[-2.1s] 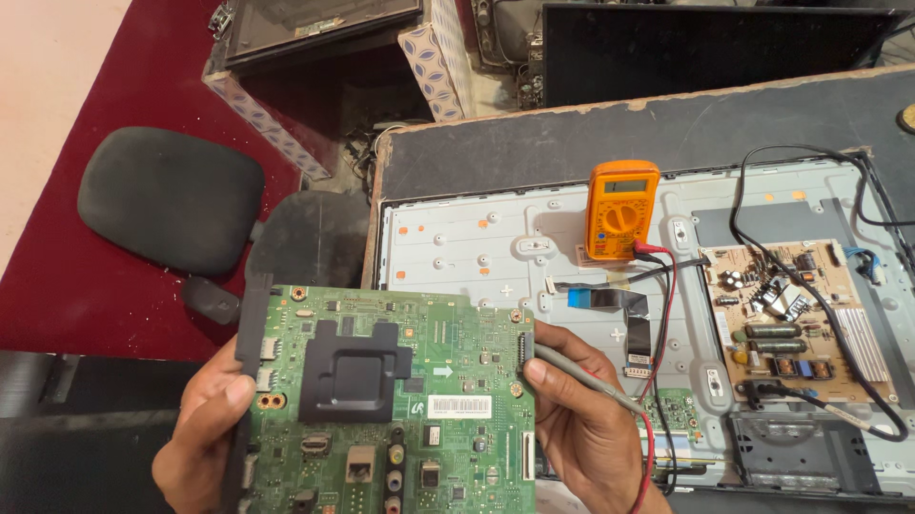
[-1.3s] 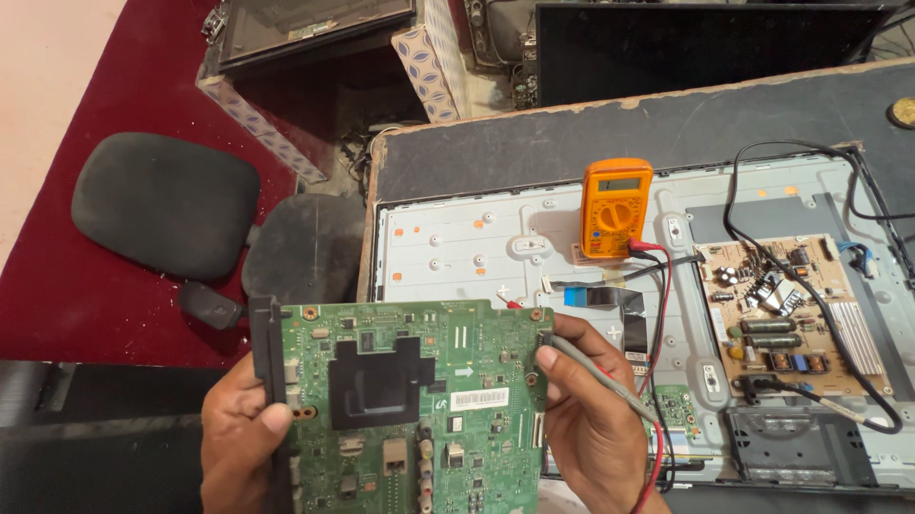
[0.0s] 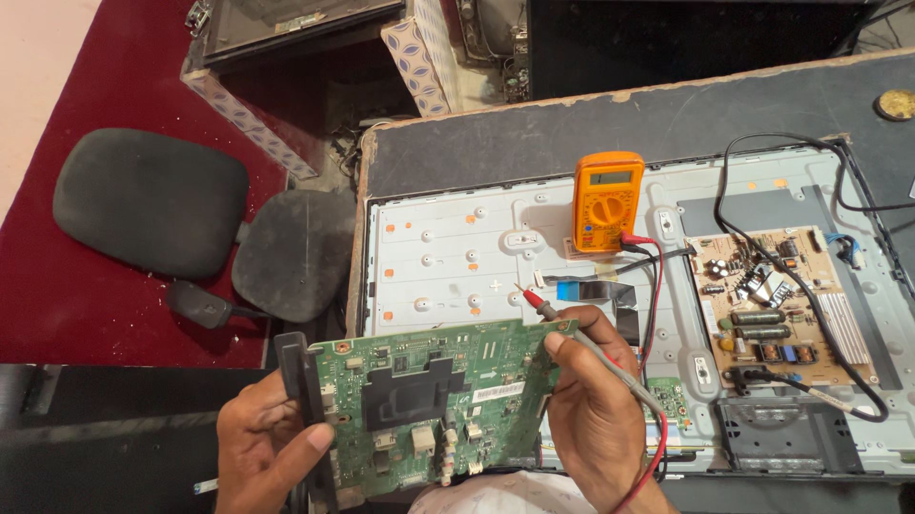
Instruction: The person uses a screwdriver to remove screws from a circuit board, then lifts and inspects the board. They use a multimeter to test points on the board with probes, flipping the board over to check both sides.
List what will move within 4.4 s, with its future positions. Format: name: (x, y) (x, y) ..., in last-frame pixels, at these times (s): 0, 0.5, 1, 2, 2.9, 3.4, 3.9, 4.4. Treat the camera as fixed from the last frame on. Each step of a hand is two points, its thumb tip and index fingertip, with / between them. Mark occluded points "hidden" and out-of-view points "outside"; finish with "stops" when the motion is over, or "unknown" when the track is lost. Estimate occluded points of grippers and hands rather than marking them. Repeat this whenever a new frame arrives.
green circuit board: (425, 411) (424, 405) (419, 414) (420, 404) (388, 328) (389, 328) (406, 330) (417, 329)
red and grey multimeter probe: (593, 350) (590, 351) (567, 351) (580, 347) (607, 355) (614, 357) (617, 347) (619, 346)
left hand: (328, 425)/(345, 387) (328, 413)/(341, 364) (338, 381)/(342, 340) (347, 403)/(343, 354) (341, 438)/(335, 433) (338, 439)/(332, 434) (363, 430)/(347, 439) (383, 417)/(374, 449)
right hand: (555, 341)/(556, 324) (553, 347)/(554, 323) (523, 340)/(518, 313) (531, 340)/(530, 308) (553, 350)/(582, 317) (560, 353)/(593, 321) (563, 344)/(594, 312) (568, 340)/(598, 310)

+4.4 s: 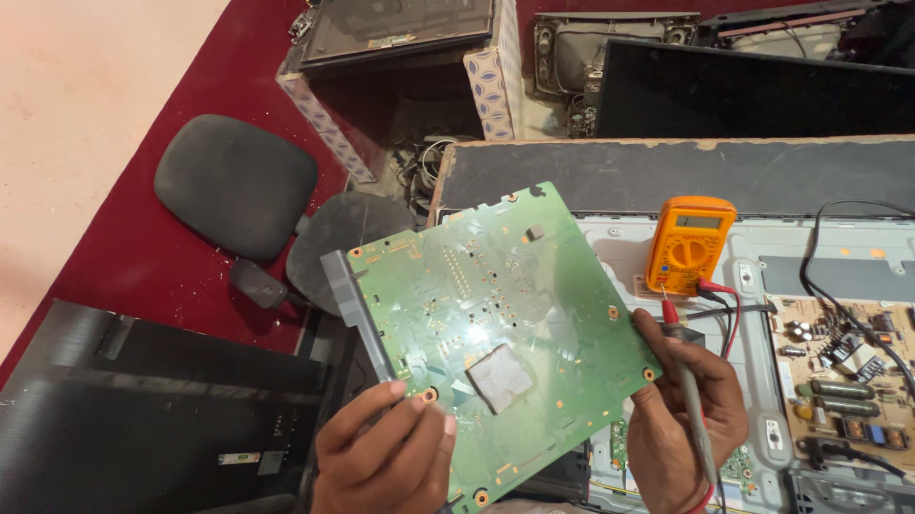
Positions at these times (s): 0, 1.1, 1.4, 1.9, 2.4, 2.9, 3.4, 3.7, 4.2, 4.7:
green circuit board: (492, 334) (497, 342) (500, 337) (500, 335) (501, 333) (496, 332) (495, 330) (506, 341) (523, 367) (524, 366)
red and grey multimeter probe: (689, 387) (703, 400) (705, 396) (706, 397) (706, 396) (705, 401) (707, 400) (709, 403) (718, 415) (717, 416)
left hand: (457, 410)/(448, 437) (442, 403)/(429, 410) (451, 396)/(435, 414) (450, 391)/(435, 410) (451, 391)/(438, 407) (442, 386)/(431, 398) (450, 398)/(436, 409) (456, 403)/(435, 423) (468, 420)/(432, 437) (468, 420)/(435, 434)
right hand: (634, 372)/(671, 347) (650, 378)/(684, 360) (650, 376)/(686, 361) (649, 380)/(688, 366) (649, 377)/(688, 364) (649, 381)/(689, 369) (651, 379)/(688, 368) (655, 381)/(691, 369) (676, 394)/(694, 381) (671, 387)/(694, 382)

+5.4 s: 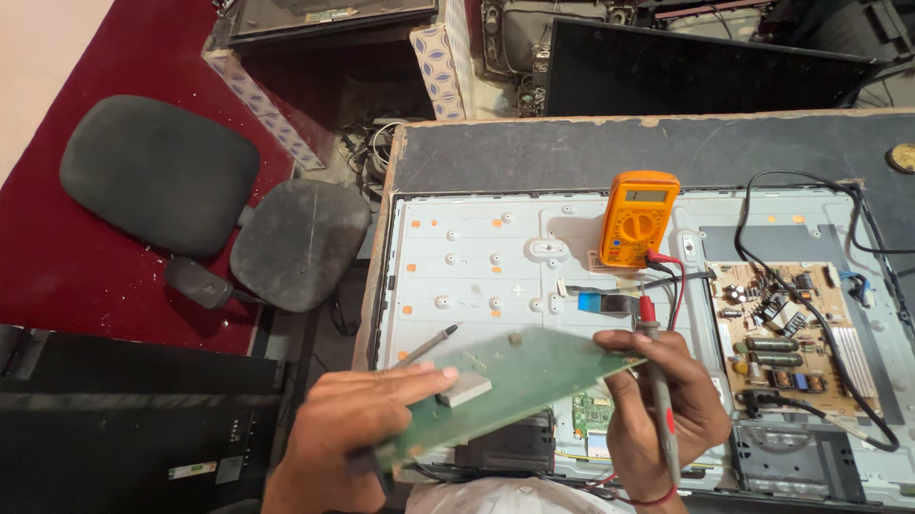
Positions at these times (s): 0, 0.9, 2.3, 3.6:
green circuit board: (500, 383) (478, 414) (465, 417) (467, 314)
red and grey multimeter probe: (661, 385) (627, 358) (619, 361) (616, 426)
left hand: (418, 438)/(390, 422) (403, 367)/(399, 303) (392, 371)/(384, 312) (422, 284)/(417, 261)
right hand: (607, 362)/(632, 341) (596, 334)/(577, 308) (589, 338)/(561, 310) (582, 386)/(582, 359)

